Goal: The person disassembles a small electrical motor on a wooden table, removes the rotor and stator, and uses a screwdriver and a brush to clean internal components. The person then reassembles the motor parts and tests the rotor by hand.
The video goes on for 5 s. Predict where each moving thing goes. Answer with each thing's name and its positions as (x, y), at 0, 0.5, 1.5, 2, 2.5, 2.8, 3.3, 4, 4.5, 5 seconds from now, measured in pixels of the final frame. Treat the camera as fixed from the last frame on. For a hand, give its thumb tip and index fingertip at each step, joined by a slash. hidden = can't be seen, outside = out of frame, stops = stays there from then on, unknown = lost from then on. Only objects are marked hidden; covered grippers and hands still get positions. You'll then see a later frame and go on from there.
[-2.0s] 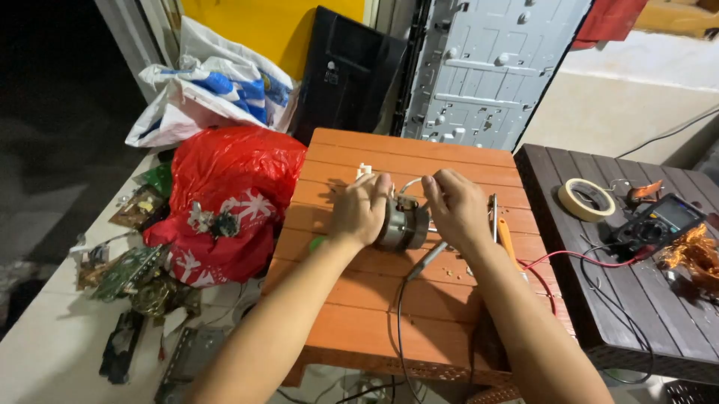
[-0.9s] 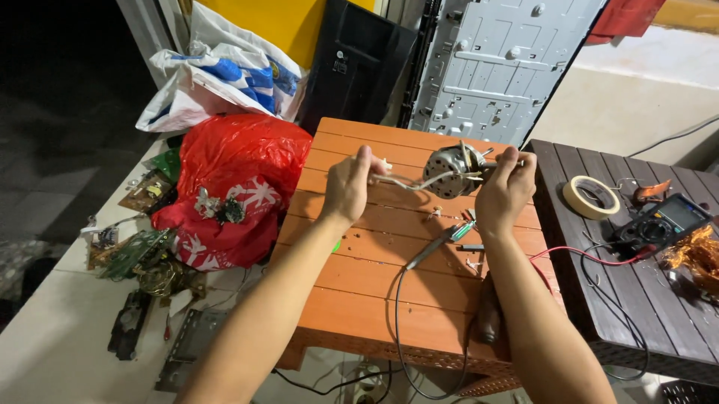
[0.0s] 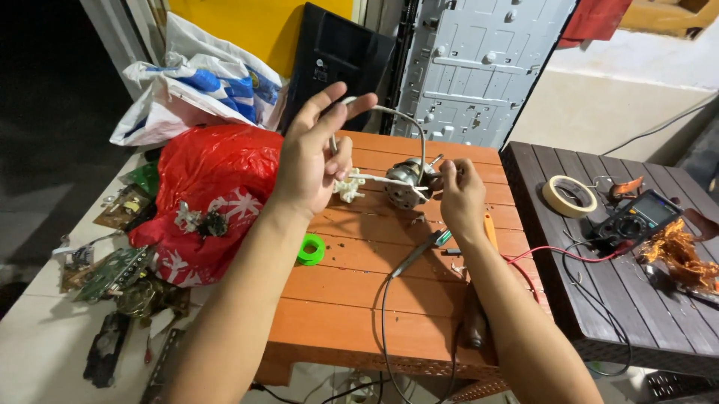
electric motor body (stator) with grey cord: (409, 184) (408, 181) (411, 186) (408, 185) (404, 191) (405, 191) (407, 195) (412, 201) (414, 210) (416, 215)
long screwdriver with brown handle: (474, 303) (474, 303) (474, 303) (474, 303) (474, 303) (474, 303) (474, 303) (474, 303) (474, 303) (500, 280)
round metal motor end cap: hidden hidden hidden hidden (411, 177) (411, 177) (413, 178) (424, 203) (421, 210) (422, 216)
left hand: (340, 106)/(343, 89) (343, 100)/(356, 99) (369, 186)/(352, 154) (366, 176)/(363, 154) (400, 202)/(401, 164) (398, 183)/(379, 188) (391, 191)/(402, 176) (429, 185)/(406, 182) (422, 224)/(419, 196) (430, 247)/(418, 182)
right hand: (452, 163)/(443, 169) (443, 165)/(440, 168) (442, 171)/(455, 154) (438, 170)/(440, 168) (435, 173)/(431, 171) (436, 171)/(431, 172) (435, 175)/(429, 171) (412, 233)/(427, 245) (437, 317)/(457, 303) (536, 337)/(535, 297)

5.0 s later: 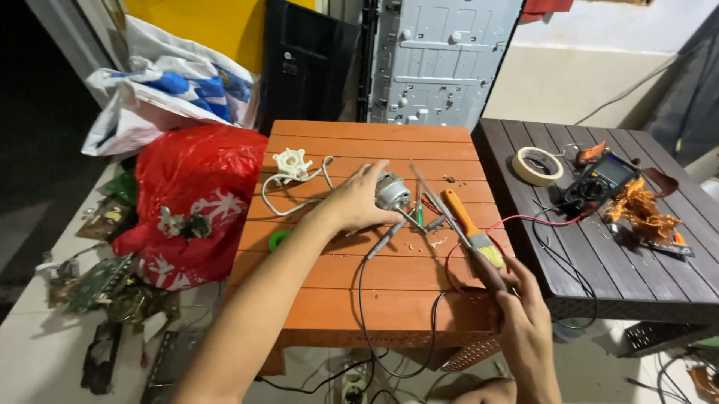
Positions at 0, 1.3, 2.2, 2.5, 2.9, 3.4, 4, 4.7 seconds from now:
electric motor body (stator) with grey cord: (388, 193) (370, 188) (359, 157) (364, 153) (370, 164) (375, 182) (380, 194) (383, 188)
long screwdriver with brown handle: (470, 247) (488, 274) (492, 269) (513, 243) (443, 132) (429, 149) (412, 176) (468, 249)
round metal motor end cap: (393, 194) (372, 190) (378, 166) (380, 157) (385, 168) (386, 187) (390, 197) (390, 189)
left hand: (402, 222)/(387, 162) (375, 211)/(370, 166) (343, 128)/(371, 145) (343, 132)/(381, 149) (356, 144)/(386, 171) (364, 175)/(370, 167) (342, 215)/(326, 223) (403, 196)/(383, 172)
right hand: (505, 295)/(504, 260) (536, 353)/(522, 312) (537, 343)/(517, 301) (485, 301)/(491, 295) (417, 178)/(431, 177) (419, 203)/(426, 191) (404, 224)/(416, 211) (497, 288)/(484, 260)

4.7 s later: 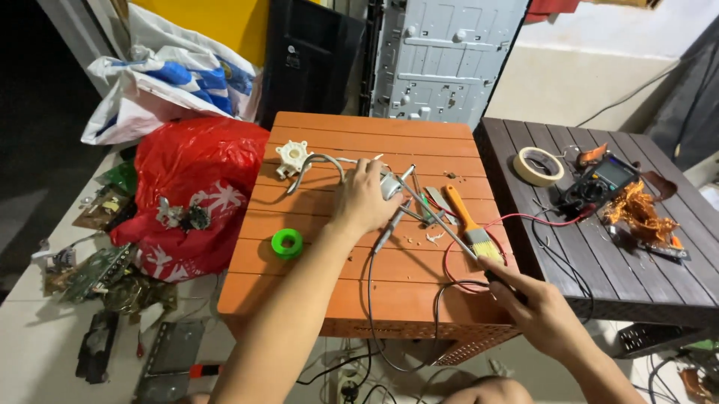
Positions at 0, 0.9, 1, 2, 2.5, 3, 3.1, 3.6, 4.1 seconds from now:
long screwdriver with brown handle: (466, 249) (479, 232) (480, 224) (475, 238) (472, 206) (473, 198) (464, 198) (475, 187) (475, 188)
left hand: (402, 194)/(383, 169) (393, 201)/(384, 175) (394, 201)/(384, 174) (391, 196)/(383, 171) (387, 187)/(372, 168) (395, 185)/(375, 167) (379, 168)/(375, 170) (367, 170)/(371, 172) (366, 171)/(369, 171)
right hand: (494, 289)/(482, 260) (506, 257)/(496, 241) (510, 253)/(503, 231) (499, 263)/(496, 256) (492, 227)/(487, 212) (473, 206)/(474, 188) (468, 203)/(473, 201) (459, 188)/(463, 187) (445, 191)/(447, 181)

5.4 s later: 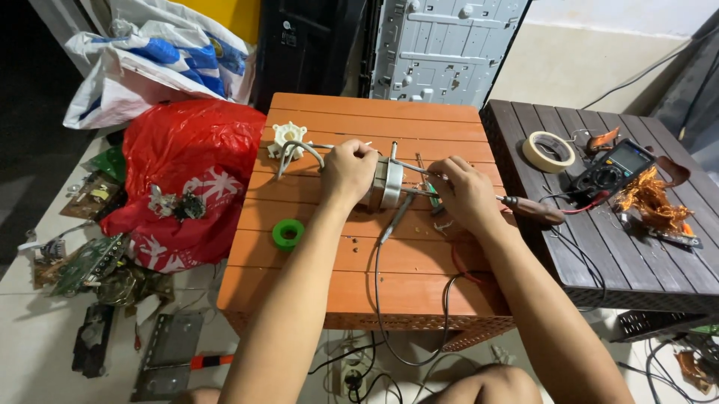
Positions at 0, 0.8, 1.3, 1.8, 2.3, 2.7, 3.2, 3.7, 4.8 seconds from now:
long screwdriver with brown handle: (483, 195) (486, 189) (516, 200) (521, 196) stops
left hand: (373, 154)/(376, 155) (372, 156)/(375, 156) (365, 139)/(368, 147) (376, 145)/(374, 148) (382, 150)/(378, 151) (387, 143)/(389, 142) (397, 146)/(399, 142) (395, 142)/(397, 137) (400, 137)/(396, 129)
right hand: (430, 177)/(432, 172) (429, 175)/(423, 168) (453, 174)/(458, 170) (398, 158)/(393, 160) (396, 160)/(394, 161) (415, 149)/(412, 149) (421, 142)/(417, 145) (415, 144)/(412, 147) (407, 149)/(410, 147)

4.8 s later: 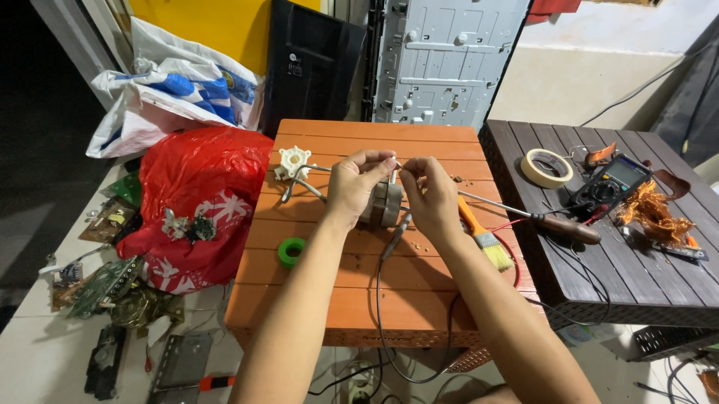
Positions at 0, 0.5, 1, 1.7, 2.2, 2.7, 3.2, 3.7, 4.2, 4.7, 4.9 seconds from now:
electric motor body (stator) with grey cord: (383, 205) (383, 205) (383, 205) (383, 205) (383, 205) (383, 208) (375, 203) (363, 200) (374, 200) (393, 195) (393, 195)
round metal motor end cap: (393, 205) (393, 205) (393, 205) (393, 205) (393, 205) (393, 207) (388, 201) (404, 202) (433, 159) (422, 172) (418, 169)
metal rotor with shaft: hidden hidden hidden hidden hidden hidden hidden (390, 197) (420, 151) (402, 162) (396, 161)
left hand: (398, 159)/(394, 151) (403, 162)/(399, 154) (401, 173)/(405, 161) (404, 165)/(401, 168) (403, 175)/(405, 171) (391, 179)/(386, 182) (380, 175)/(381, 177) (371, 172)/(371, 173) (379, 178)/(372, 161) (419, 171)/(404, 143) (413, 172)/(398, 144)
right hand: (405, 170)/(408, 168) (401, 169)/(404, 167) (415, 164)/(405, 185) (417, 164)/(408, 186) (416, 164)/(409, 188) (419, 177)/(422, 170) (404, 196)/(406, 210) (430, 199)/(427, 195) (458, 167)/(448, 171) (442, 162)/(440, 180) (427, 174)/(425, 164)

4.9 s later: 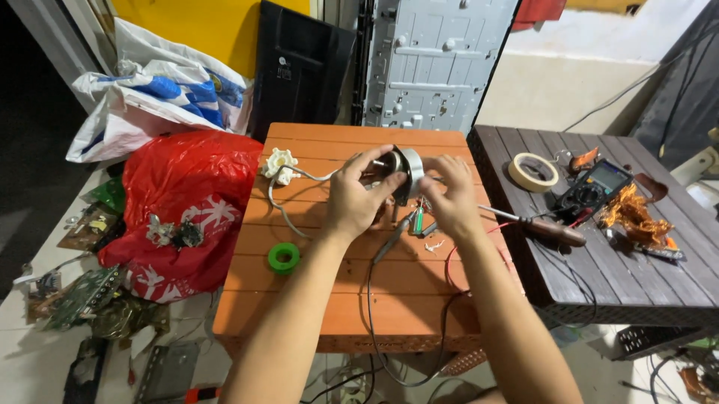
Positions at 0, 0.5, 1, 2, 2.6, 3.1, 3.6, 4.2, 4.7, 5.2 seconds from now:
round metal motor end cap: (410, 173) (418, 161) (448, 150) (413, 158) (417, 169) stops
metal rotor with shaft: (388, 165) (401, 164) (383, 148) (358, 156) (395, 162) (392, 162) (458, 129) (360, 116) (348, 119) (326, 124)
small green-handled screwdriver: (418, 221) (418, 221) (418, 221) (418, 221) (418, 221) (418, 221) (418, 221) (422, 209) (425, 199) (415, 163)
left hand: (404, 175)/(390, 147) (415, 175)/(396, 139) (399, 162)/(363, 137) (343, 143)/(352, 148) (390, 160)/(393, 143) (393, 159)/(384, 151) (395, 162)/(385, 155) (352, 100)/(362, 119) (331, 102)/(365, 116) (306, 110)/(342, 117)
right hand: (418, 178)/(416, 167) (425, 172)/(438, 174) (458, 156)/(467, 158) (430, 163)/(429, 162) (403, 176)/(408, 170) (397, 181)/(406, 160) (457, 150)/(446, 161) (415, 215)/(416, 212) (434, 191)/(426, 192) (424, 170)/(421, 165)

